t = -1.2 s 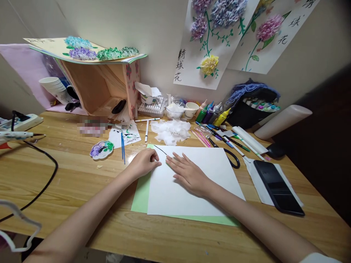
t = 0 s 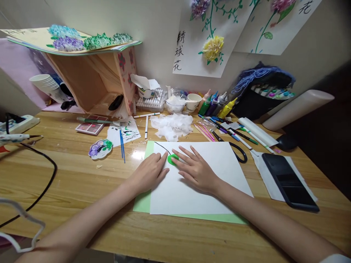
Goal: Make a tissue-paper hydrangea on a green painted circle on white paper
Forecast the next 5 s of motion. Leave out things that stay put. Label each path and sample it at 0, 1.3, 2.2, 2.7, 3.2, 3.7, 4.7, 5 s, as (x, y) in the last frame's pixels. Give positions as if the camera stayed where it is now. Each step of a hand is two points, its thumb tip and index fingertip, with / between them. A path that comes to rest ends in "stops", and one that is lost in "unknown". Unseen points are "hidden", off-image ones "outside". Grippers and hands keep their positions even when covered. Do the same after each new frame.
right hand: (179, 173)/(169, 157) (177, 175)/(172, 155) (182, 171)/(171, 159) (176, 177)/(168, 162) (176, 176)/(167, 159) (178, 169)/(172, 155) (177, 179)/(167, 161) (177, 182)/(166, 165)

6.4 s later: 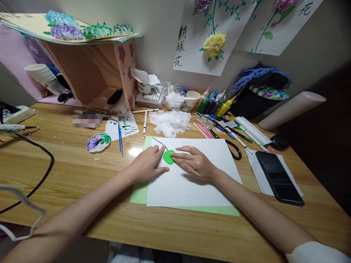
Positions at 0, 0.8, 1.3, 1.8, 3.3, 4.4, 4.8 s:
right hand: (181, 166)/(170, 160) (181, 163)/(172, 152) (182, 162)/(174, 150) (179, 167)/(172, 150) (175, 174)/(165, 154) (183, 164)/(172, 153) (180, 165)/(172, 148)

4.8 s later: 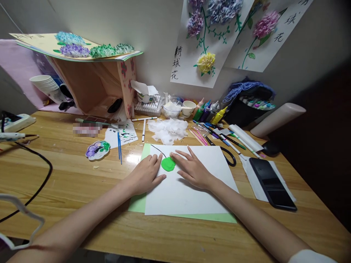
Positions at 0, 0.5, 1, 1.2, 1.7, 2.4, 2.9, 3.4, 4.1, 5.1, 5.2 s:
small lump of green clay: hidden hidden hidden hidden hidden (159, 161) (168, 160) (169, 160) (154, 157) (160, 158) hidden
left hand: (166, 175)/(165, 156) (166, 175)/(165, 156) (166, 175)/(165, 156) (166, 175)/(165, 156) (166, 175)/(165, 157) (163, 165)/(165, 147) (174, 172)/(173, 150) (171, 162)/(173, 155) (157, 159)/(162, 159) (159, 160)/(164, 158) (161, 161)/(166, 155)
right hand: (178, 172)/(171, 155) (182, 164)/(172, 156) (179, 172)/(173, 154) (174, 182)/(171, 156) (174, 183)/(165, 165) (178, 168)/(170, 157) (172, 172)/(168, 165) (178, 162)/(177, 161) (171, 159)/(171, 161) (173, 166)/(168, 159) (173, 168)/(168, 160)

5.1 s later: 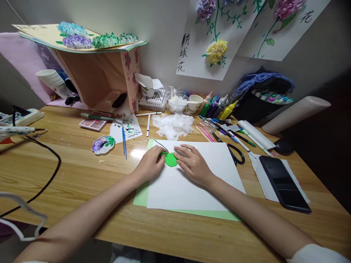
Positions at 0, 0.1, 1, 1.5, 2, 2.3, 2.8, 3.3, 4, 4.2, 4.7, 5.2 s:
left hand: (164, 156)/(168, 154) (165, 157)/(171, 151) (169, 160)/(172, 148) (169, 160)/(172, 148) (169, 160)/(172, 148) (169, 160)/(171, 148) (165, 156)/(170, 148) (159, 149)/(163, 144) (171, 156)/(176, 147) (149, 137)/(153, 131) (158, 148)/(164, 146) (160, 151)/(166, 152)
right hand: (178, 162)/(173, 154) (177, 164)/(172, 156) (177, 165)/(173, 154) (178, 168)/(172, 160) (181, 163)/(175, 159) (182, 164)/(175, 160) (177, 167)/(171, 157) (175, 166)/(169, 153) (182, 158)/(177, 157) (184, 152)/(181, 152) (178, 160)/(177, 155) (181, 166)/(174, 161)

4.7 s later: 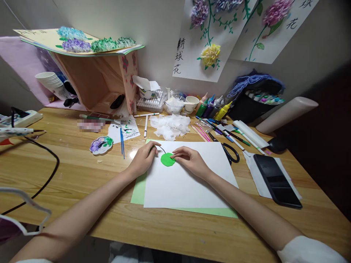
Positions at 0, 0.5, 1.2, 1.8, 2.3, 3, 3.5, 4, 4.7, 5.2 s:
right hand: (174, 159)/(173, 154) (177, 165)/(170, 160) (178, 172)/(170, 160) (176, 175)/(168, 162) (177, 177)/(168, 164) (172, 180)/(163, 163) (170, 183)/(161, 163) (167, 180)/(161, 158) (169, 175)/(163, 157) (173, 167)/(169, 152)

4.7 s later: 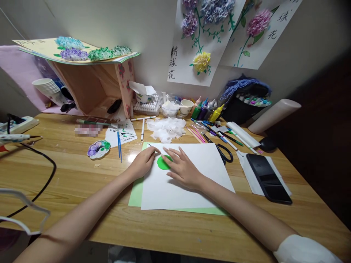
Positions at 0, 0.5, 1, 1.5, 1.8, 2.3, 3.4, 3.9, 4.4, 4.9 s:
small lump of green clay: hidden hidden (166, 156) (157, 157) hidden hidden hidden hidden hidden hidden
left hand: (155, 153)/(160, 154) (155, 153)/(160, 153) (171, 165)/(171, 153) (160, 153)/(162, 151) (141, 144)/(147, 143) (150, 152)/(156, 153) (151, 153)/(157, 155) stops
right hand: (166, 177)/(160, 159) (169, 169)/(165, 154) (169, 167)/(164, 159) (177, 157)/(175, 157) (175, 159)/(171, 157) (172, 167)/(168, 166) (177, 174)/(169, 163) (176, 173)/(168, 158) (175, 178)/(166, 164) (174, 183)/(165, 168)

